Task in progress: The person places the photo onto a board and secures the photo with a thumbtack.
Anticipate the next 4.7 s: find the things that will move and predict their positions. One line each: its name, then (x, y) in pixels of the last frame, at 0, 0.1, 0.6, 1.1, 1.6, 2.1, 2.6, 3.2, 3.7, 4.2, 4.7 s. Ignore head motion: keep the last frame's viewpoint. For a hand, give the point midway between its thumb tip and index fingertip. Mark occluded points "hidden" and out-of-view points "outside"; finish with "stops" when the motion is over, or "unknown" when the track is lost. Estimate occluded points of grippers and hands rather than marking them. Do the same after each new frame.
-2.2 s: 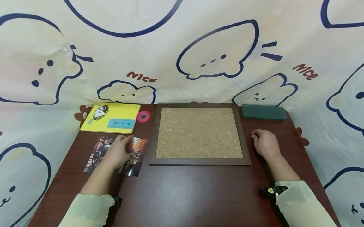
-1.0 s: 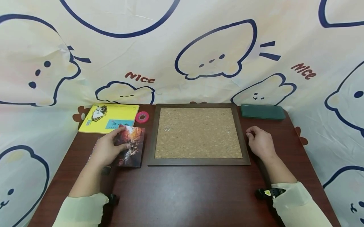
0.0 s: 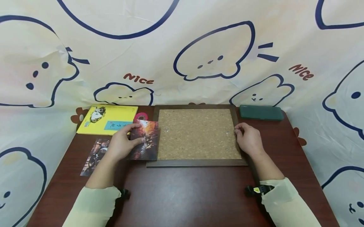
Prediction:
orange autumn landscape photo: (144, 140) (146, 140) (154, 138) (162, 136) (168, 135) (173, 134) stops
small metal thumbtack: (235, 129) (234, 129) (225, 128) (219, 127) (212, 126) (205, 125) (199, 125) (192, 122) (185, 121) (181, 120) (178, 120)
left hand: (139, 132) (141, 131) (149, 130) (156, 128) (162, 127) (168, 127) stops
right hand: (232, 128) (231, 128) (223, 128) (216, 126) (209, 126) (201, 126) (195, 125) (188, 122) (182, 122) (177, 120) (175, 120)

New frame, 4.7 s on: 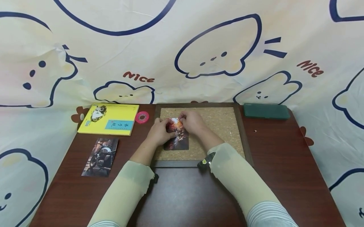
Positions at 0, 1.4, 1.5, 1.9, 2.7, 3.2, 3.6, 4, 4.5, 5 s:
left hand: (171, 128) (171, 128) (171, 128) (171, 128) (171, 128) (171, 129) (170, 129) (169, 131) (169, 135) (163, 138)
right hand: (177, 119) (174, 118) (173, 118) (173, 118) (173, 123) (173, 122) (176, 123) (180, 126) (191, 129) (201, 131)

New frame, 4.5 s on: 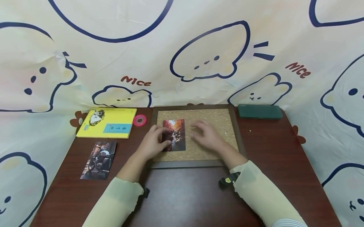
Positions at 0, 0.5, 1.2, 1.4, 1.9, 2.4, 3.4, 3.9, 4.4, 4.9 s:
dark motorcycle photo: (99, 160) (99, 160) (99, 160) (99, 160) (99, 160) (99, 160) (102, 159) (102, 159) (105, 157) (110, 152)
left hand: (166, 136) (160, 139) (143, 139) (138, 139) (122, 140) (107, 145) (94, 155) (95, 155) (97, 151) (103, 144)
right hand: (187, 130) (197, 132) (214, 135) (219, 134) (231, 134) (243, 131) stops

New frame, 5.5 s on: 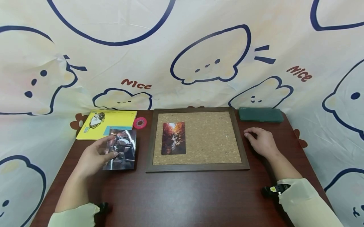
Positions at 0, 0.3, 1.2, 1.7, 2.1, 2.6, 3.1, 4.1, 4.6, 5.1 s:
dark motorcycle photo: (121, 149) (125, 147) (145, 140) (155, 138) (163, 137) (175, 137) (183, 137) (198, 137) (203, 137) (203, 136)
small metal thumbtack: (245, 133) (242, 132) (233, 130) (227, 129) (224, 128) (220, 128) (217, 127) (210, 125) (205, 123) (204, 122)
left hand: (112, 144) (117, 142) (136, 137) (147, 136) (156, 134) (168, 133) (176, 133) (190, 132) (194, 133) (195, 133)
right hand: (242, 133) (240, 132) (230, 130) (224, 129) (221, 128) (218, 127) (215, 127) (208, 125) (203, 123) (200, 122)

